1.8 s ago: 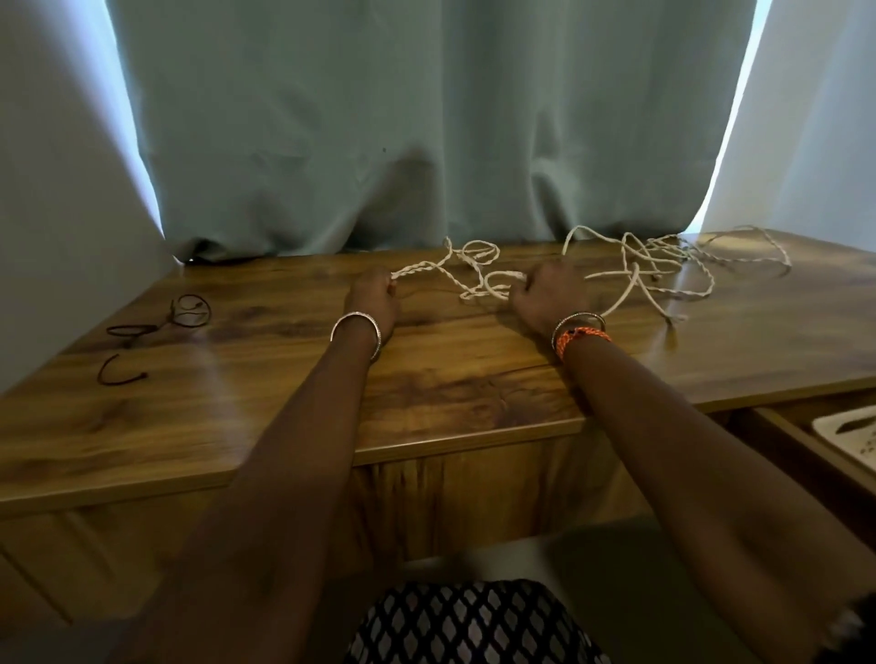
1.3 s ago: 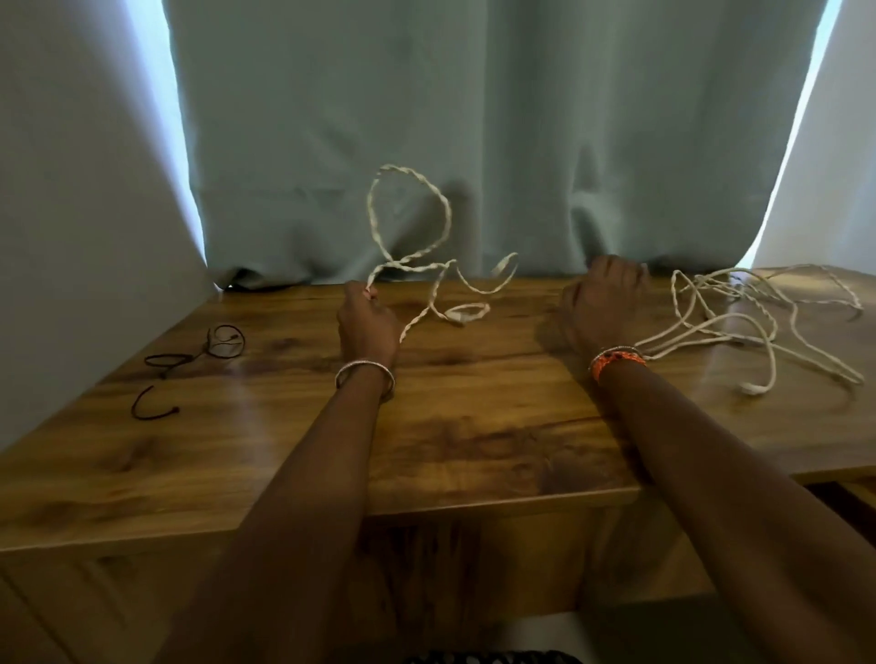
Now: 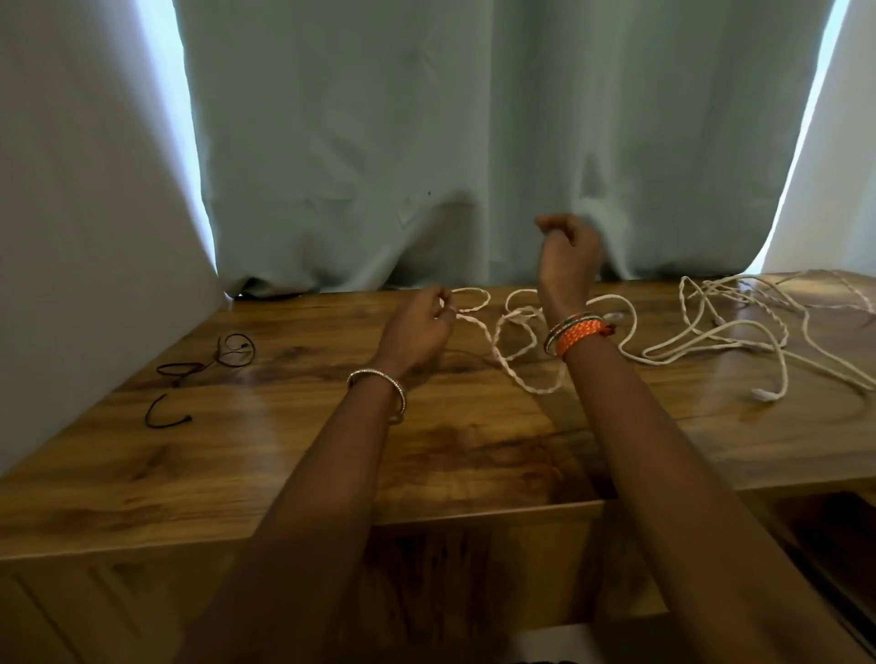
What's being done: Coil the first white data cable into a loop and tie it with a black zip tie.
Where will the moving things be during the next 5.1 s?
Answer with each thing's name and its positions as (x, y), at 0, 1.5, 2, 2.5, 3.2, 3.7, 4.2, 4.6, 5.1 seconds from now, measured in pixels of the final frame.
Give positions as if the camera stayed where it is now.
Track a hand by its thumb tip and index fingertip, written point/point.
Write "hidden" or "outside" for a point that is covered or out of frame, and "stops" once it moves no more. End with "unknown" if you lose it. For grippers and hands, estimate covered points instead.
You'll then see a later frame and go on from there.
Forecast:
twisted white data cable: (500, 333) (465, 319) (462, 284) (560, 319) (581, 326) (556, 336) (557, 345) (515, 326) (548, 333)
left hand: (452, 303)/(456, 306) (439, 278)/(436, 295) (438, 318)/(431, 316) (425, 305)/(420, 322) (453, 281)/(452, 302) (438, 304)/(449, 286) (447, 312)/(445, 318) (444, 256)/(442, 277) (425, 274)/(415, 284)
right hand: (549, 238)/(532, 225) (464, 357)/(453, 327) (482, 252)/(491, 279) (461, 280)/(459, 270) (523, 273)/(511, 281) (432, 362)/(441, 352) (421, 339)/(428, 338) (454, 239)/(456, 260) (432, 267)/(417, 276)

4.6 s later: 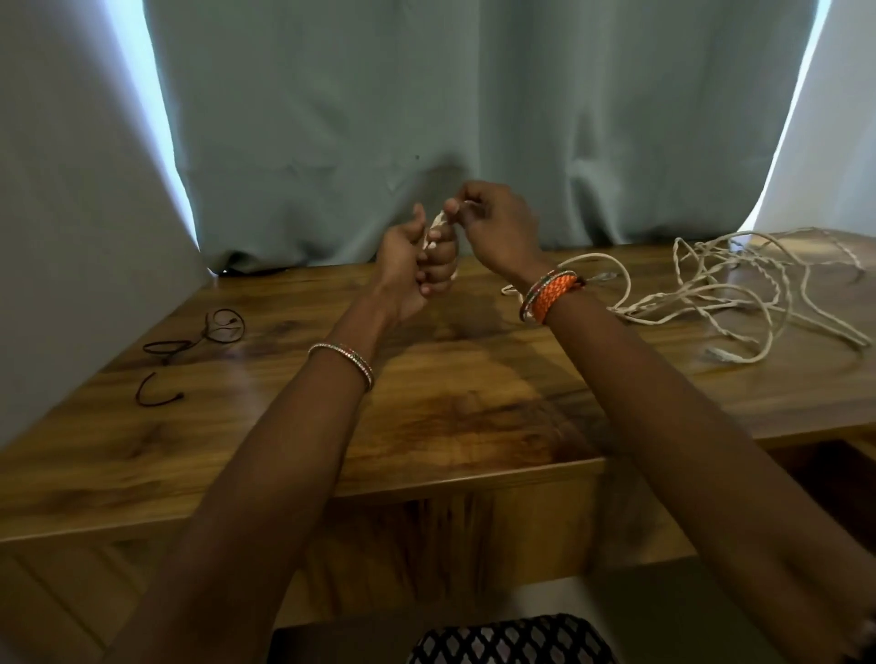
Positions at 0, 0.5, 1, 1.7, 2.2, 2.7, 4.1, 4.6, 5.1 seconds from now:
twisted white data cable: (512, 289) (545, 296) (529, 307) (461, 320) (461, 284) (445, 302) (476, 358) (490, 344) (453, 263)
left hand: (437, 219)/(437, 240) (419, 238)/(410, 248) (410, 230)/(414, 239) (434, 275)/(445, 282) (445, 213)/(440, 255) (430, 228)/(426, 245) (452, 199)/(459, 217) (435, 220)/(440, 235) (460, 264)/(462, 287)
right hand: (448, 201)/(450, 223) (425, 232)/(410, 241) (430, 307)/(429, 298) (428, 293)/(452, 296) (458, 213)/(473, 230) (459, 253)/(462, 245) unknown

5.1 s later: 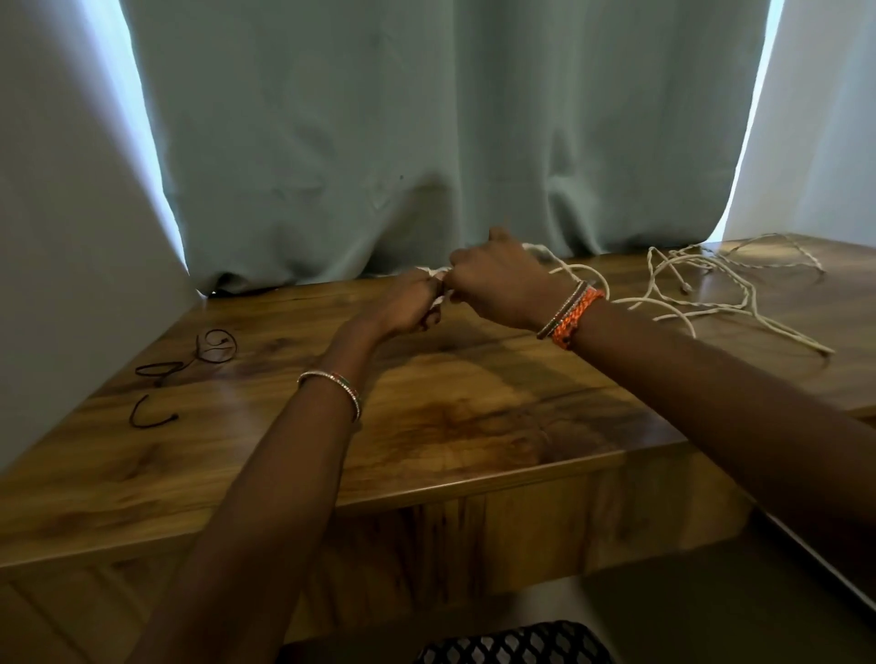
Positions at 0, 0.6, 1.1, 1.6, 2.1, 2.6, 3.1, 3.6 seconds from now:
twisted white data cable: (438, 278) (444, 310) (433, 318) (441, 282) (406, 303) (421, 280) (425, 278) (423, 261)
left hand: (445, 279)/(447, 301) (445, 252)/(437, 276) (426, 246)/(417, 266) (424, 236)/(420, 260) (392, 228)/(399, 239) (418, 250)/(425, 273) (418, 246)/(433, 293) (405, 220)/(394, 253)
right hand: (471, 288)/(467, 292) (482, 274)/(482, 217) (443, 272)/(422, 244) (425, 280)/(416, 276) (412, 340)/(415, 336) (425, 323)/(426, 311) (459, 234)/(453, 232) (482, 248)/(470, 231)

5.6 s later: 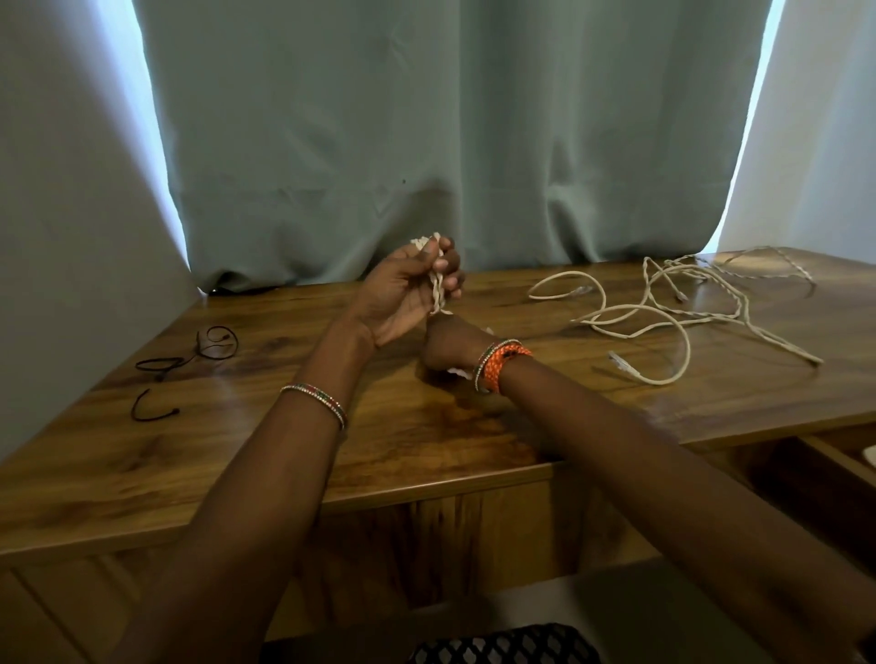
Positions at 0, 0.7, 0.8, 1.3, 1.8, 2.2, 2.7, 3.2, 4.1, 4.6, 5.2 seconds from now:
twisted white data cable: (435, 281) (448, 309) (447, 308) (476, 306) (421, 260) (454, 288) (413, 297) (436, 304) (423, 276) (434, 280) (422, 286)
left hand: (441, 248)/(451, 252) (459, 305)/(453, 335) (454, 290)/(458, 318) (486, 260)/(463, 289) (407, 211)/(404, 232) (458, 236)/(456, 258) (425, 266)/(432, 273) (448, 261)/(455, 303) (404, 234)/(405, 268) (414, 231)/(418, 269) (419, 249)/(434, 272)
right hand: (427, 366)/(427, 353) (480, 274)/(471, 272) (481, 255)/(475, 256) (471, 269)/(473, 248) (459, 280)/(448, 283) (431, 324)/(433, 309) (461, 348)/(464, 352) (460, 257)/(468, 252) (437, 256)/(393, 280) (484, 270)/(476, 272) (443, 376)/(447, 385)

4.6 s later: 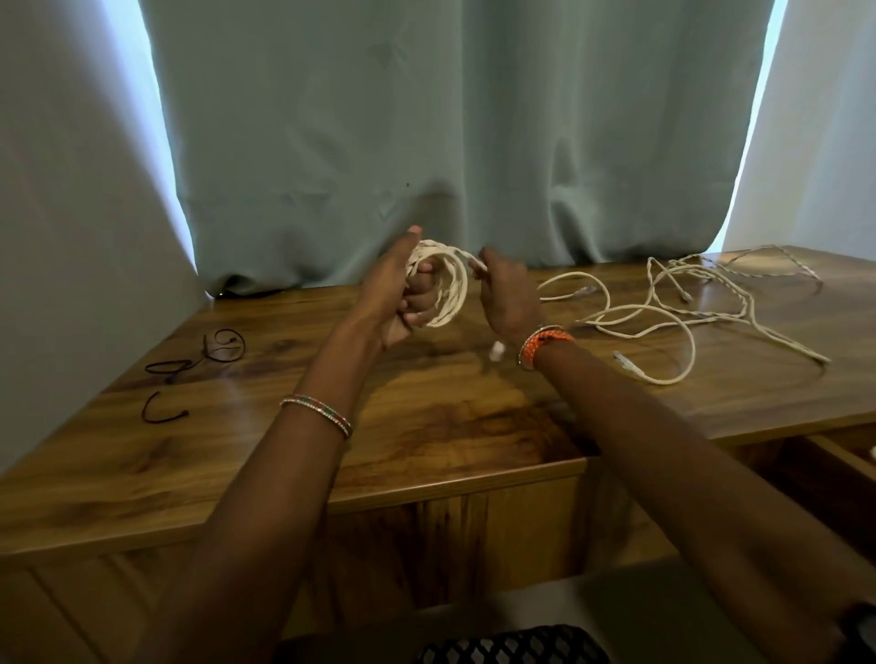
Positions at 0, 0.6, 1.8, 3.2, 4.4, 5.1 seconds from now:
twisted white data cable: (438, 282) (426, 288) (439, 288) (421, 321) (179, 249) (131, 326)
black zip tie: (224, 345) (224, 345) (224, 345) (224, 345) (224, 345) (206, 342)
left hand: (417, 234)/(422, 272) (422, 252)/(438, 274) (417, 251)/(445, 283) (424, 282)/(429, 303) (133, 212)/(163, 203) (92, 305)/(131, 306)
right hand: (487, 272)/(480, 274) (447, 377)/(452, 387) (434, 247)/(443, 266) (419, 276)/(422, 293) (317, 298)/(310, 296) (216, 344)/(217, 343)

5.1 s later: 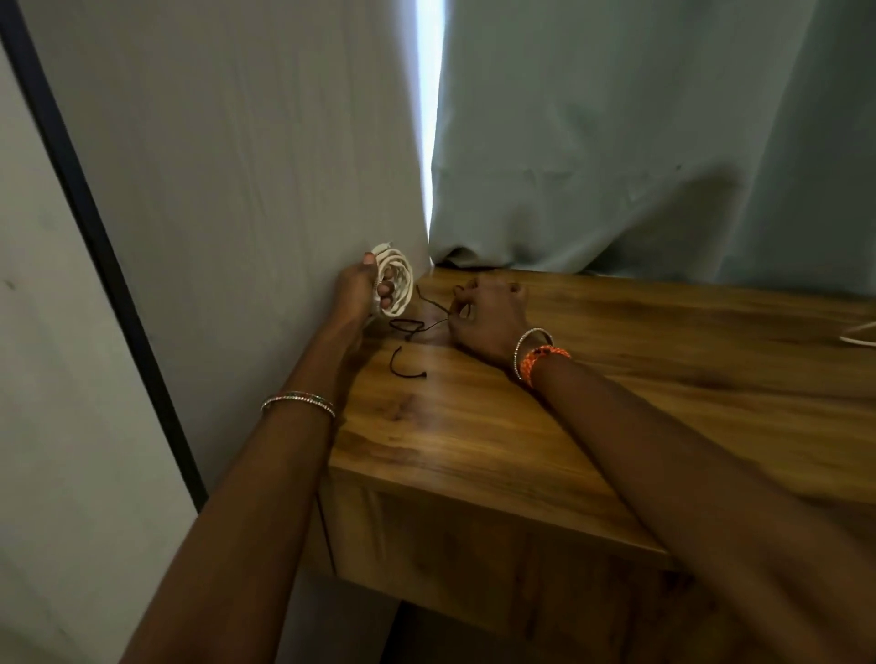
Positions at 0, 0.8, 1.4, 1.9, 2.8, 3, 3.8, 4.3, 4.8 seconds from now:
twisted white data cable: (391, 281) (595, 261) (630, 316) (636, 299) (665, 276) (669, 292) (692, 255) (666, 290) (668, 336)
black zip tie: (445, 308) (599, 247) (642, 263) (693, 288) (621, 332) (616, 338) (646, 324) (684, 295) (725, 263)
left hand: (368, 257)/(396, 263) (608, 232)/(616, 251) (638, 294)/(651, 296) (636, 270)/(654, 288) (623, 241)/(635, 236) (639, 247)/(641, 231) (652, 224)/(660, 246) (652, 260)/(650, 281) (673, 291)/(668, 315)
right hand: (452, 312)/(451, 311) (617, 265)/(613, 255) (632, 266)/(642, 268) (705, 264)/(697, 269) (644, 284)/(647, 287) (639, 287)/(630, 284) (671, 251)/(669, 264) (658, 307)/(641, 324) (770, 247)/(765, 236)

